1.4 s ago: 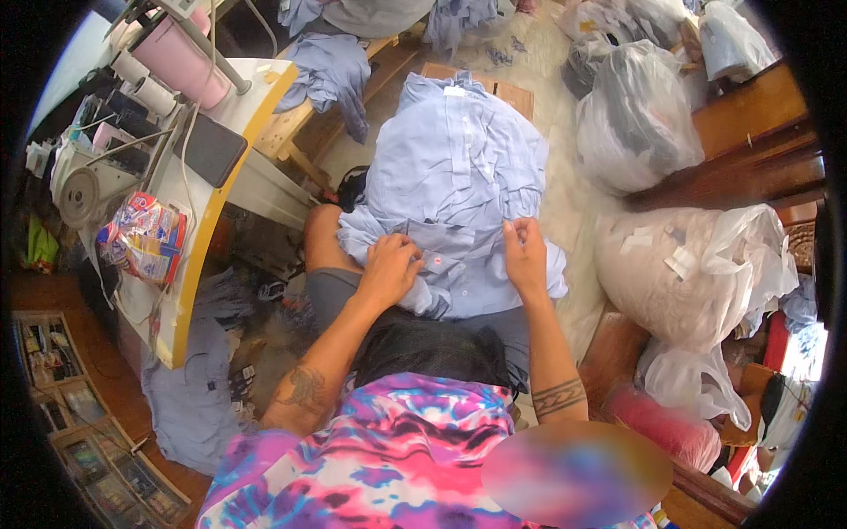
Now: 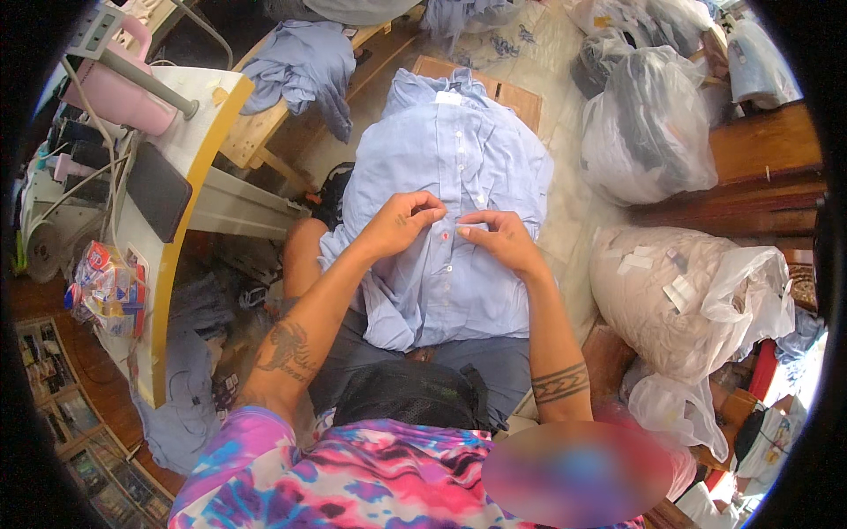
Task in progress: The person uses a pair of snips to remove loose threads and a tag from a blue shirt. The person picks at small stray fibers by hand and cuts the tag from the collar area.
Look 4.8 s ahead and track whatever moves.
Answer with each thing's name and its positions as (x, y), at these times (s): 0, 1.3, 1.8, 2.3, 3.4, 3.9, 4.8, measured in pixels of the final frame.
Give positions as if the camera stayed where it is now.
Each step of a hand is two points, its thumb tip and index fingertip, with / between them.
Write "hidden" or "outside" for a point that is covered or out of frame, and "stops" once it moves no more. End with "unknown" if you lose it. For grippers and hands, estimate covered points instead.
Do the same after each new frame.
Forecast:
light blue button-up shirt: (447, 218) (446, 213) (437, 253) (430, 299) (394, 245) (410, 253) (416, 269)
red-handled thread snips: (131, 373) (131, 373) (131, 373) (131, 373) (138, 379) (188, 393) (404, 405)
left hand: (440, 214)/(442, 217) (446, 232)/(440, 217) (422, 315)/(437, 308) (403, 348)/(420, 334) (144, 387)/(132, 372) (249, 412)/(274, 372) (387, 413)/(427, 403)
right hand: (464, 233)/(462, 226) (462, 223)/(458, 225) (466, 300)/(464, 295) (534, 300)/(496, 321) (419, 331)/(408, 320) (428, 352)/(420, 329) (440, 388)/(437, 357)

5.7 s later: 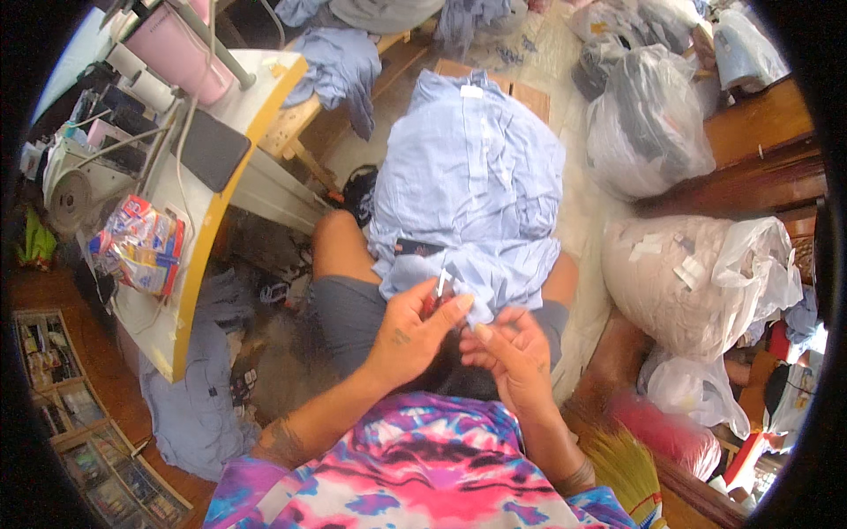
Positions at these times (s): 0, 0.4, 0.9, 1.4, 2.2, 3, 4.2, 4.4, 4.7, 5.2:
light blue button-up shirt: (467, 205) (468, 197) (457, 202) (457, 204) (452, 205) (442, 203) (444, 202) (446, 202) stops
red-handled thread snips: (437, 296) (453, 283) (447, 324) (451, 328) (450, 325) (450, 326) (411, 302) (407, 298) (416, 302) (420, 300)
left hand: (469, 300)/(463, 306) (475, 288)/(466, 301) (435, 321)/(474, 331) (439, 325)/(476, 342) (438, 329)/(471, 343) (442, 333)/(463, 347) (446, 304)/(441, 312) (444, 298)/(436, 305) (453, 304)/(448, 311) (455, 303)/(456, 306)
right hand: (486, 329)/(486, 311) (494, 312)/(479, 316) (486, 301)/(464, 310) (484, 302)/(459, 304) (480, 302)/(457, 306) (477, 309)/(466, 306) (472, 302)/(458, 305) (472, 309)/(473, 296) (470, 321)/(471, 303) (473, 315)/(472, 299)

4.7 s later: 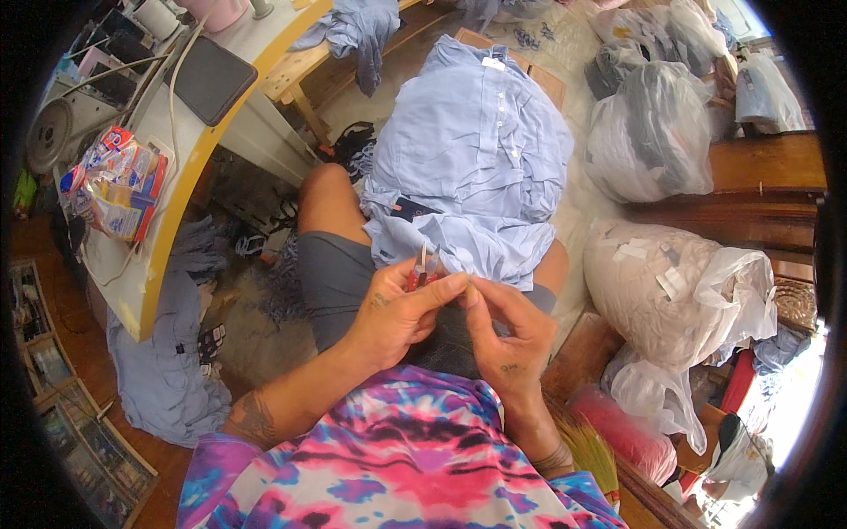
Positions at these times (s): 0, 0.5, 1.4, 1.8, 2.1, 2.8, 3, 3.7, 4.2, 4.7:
red-handled thread snips: (420, 271) (423, 270) (420, 267) (422, 264) (415, 255) (434, 290) (451, 294) (448, 289) stops
left hand: (456, 278)/(449, 284) (459, 277)/(458, 280) (459, 274)/(451, 280) (458, 273)/(453, 281) (447, 265)/(443, 274) (427, 284)/(458, 294) (443, 293)/(471, 311) (439, 289)/(467, 306) (437, 287)/(463, 303) (434, 283)/(458, 302)
right hand: (471, 298)/(475, 279) (474, 292)/(474, 275) (472, 291)/(469, 276) (468, 289)/(465, 276) (465, 283)/(457, 273) (481, 257)/(461, 268) (482, 253)/(457, 265) (479, 254)/(454, 268) (475, 257)/(452, 268) (471, 262)/(451, 265)

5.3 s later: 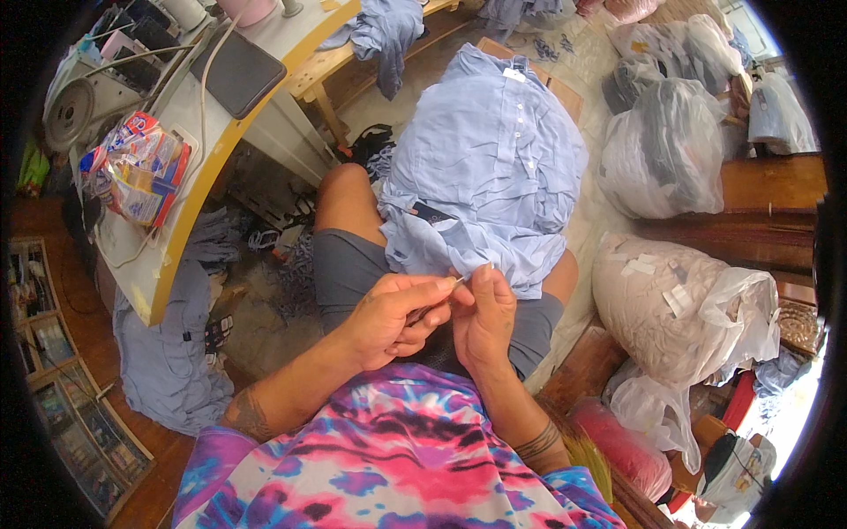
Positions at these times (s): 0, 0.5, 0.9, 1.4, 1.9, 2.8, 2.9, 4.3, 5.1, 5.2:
light blue button-up shirt: (484, 175) (483, 176) (484, 175) (490, 176) (494, 176) (502, 185) (500, 183) (509, 184) (502, 177) (500, 178)
red-handled thread snips: (443, 294) (433, 274) (426, 253) (432, 255) (437, 257) (340, 198) (338, 198) (436, 279) (472, 299) (472, 303)
left hand: (442, 279)/(464, 302) (437, 278)/(447, 292) (458, 264)/(448, 264) (463, 266)/(455, 272) (466, 262)/(459, 270) (375, 204)/(370, 197) (372, 210)/(367, 201) (465, 280)/(475, 265) (480, 326)/(492, 277) (479, 325)/(492, 277)
right hand: (483, 266)/(465, 271) (490, 260)/(468, 268) (480, 281)/(481, 280) (480, 282)/(480, 272) (510, 268)/(494, 265) (467, 240)/(485, 207) (460, 239)/(476, 204) (468, 292)/(478, 261) (490, 288)/(508, 268) (490, 288)/(507, 268)

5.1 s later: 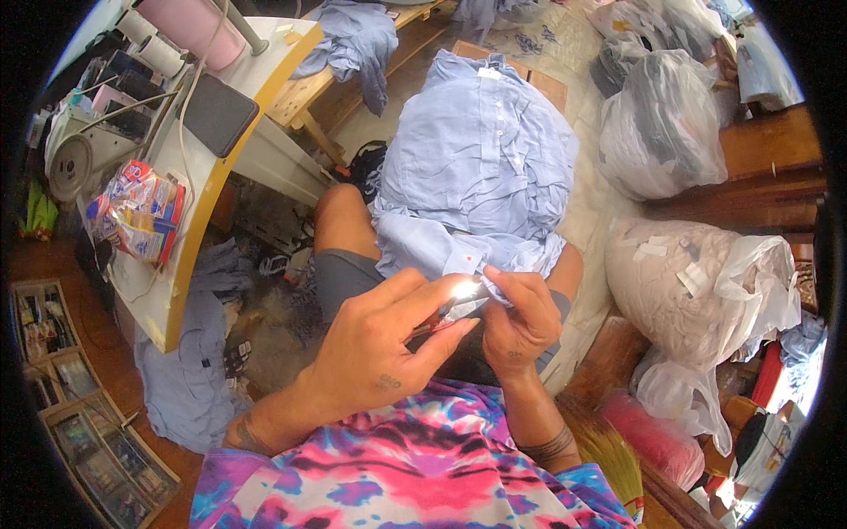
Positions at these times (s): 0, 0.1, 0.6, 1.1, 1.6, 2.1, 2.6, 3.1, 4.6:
red-handled thread snips: (450, 303) (450, 307) (448, 308) (440, 305) (437, 307) (426, 308) (421, 302) (417, 303) (409, 292)
left hand: (462, 329)/(467, 278) (461, 328)/(467, 279) (456, 328)/(462, 277) (455, 324)/(456, 277) (454, 325)/(452, 282) (445, 323)/(440, 290) (441, 313)/(434, 292) (438, 310)/(431, 290) (428, 303)/(426, 288)
right hand: (478, 290)/(489, 269) (477, 290)/(488, 268) (475, 290)/(483, 267) (473, 288)/(480, 263) (473, 286)/(476, 264) (470, 288)/(460, 268) (462, 287)/(453, 265) (454, 290)/(451, 264) (449, 285)/(451, 269)

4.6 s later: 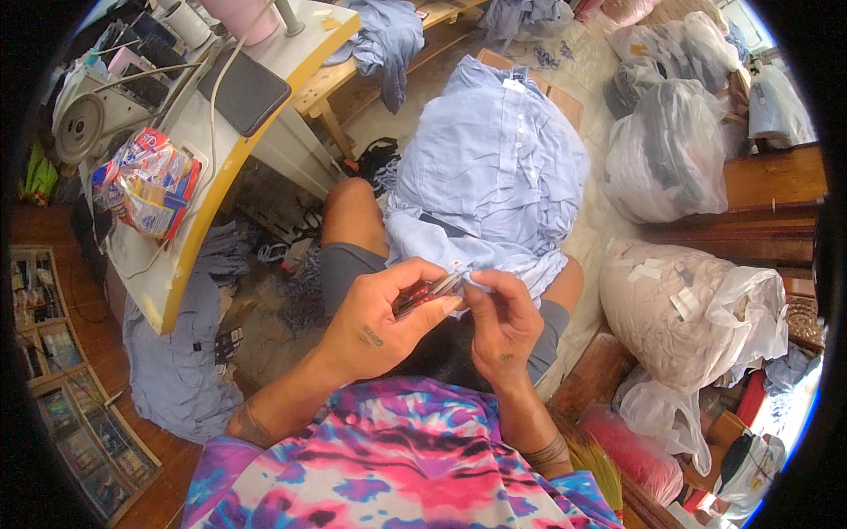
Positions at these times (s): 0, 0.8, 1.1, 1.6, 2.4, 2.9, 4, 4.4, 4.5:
light blue button-up shirt: (487, 185) (492, 190) (496, 189) (495, 192) (495, 184) (506, 182) (495, 182) stops
red-handled thread snips: (429, 294) (430, 262) (436, 264) (434, 267) (426, 253) (427, 273) (424, 276) (418, 277) (417, 278)
left hand: (448, 306)/(445, 291) (457, 286)/(456, 268) (463, 288)/(460, 285) (460, 284)/(456, 286) (454, 260)/(455, 261) (453, 267)/(456, 252) (440, 285)/(436, 260) (434, 282)/(434, 263) (433, 285)/(433, 264)
right hand: (468, 290)/(471, 275) (475, 293)/(481, 277) (483, 291)/(490, 274) (478, 292)/(484, 276) (482, 279)/(490, 270) (490, 261)/(471, 261) (472, 253)/(454, 250) stops

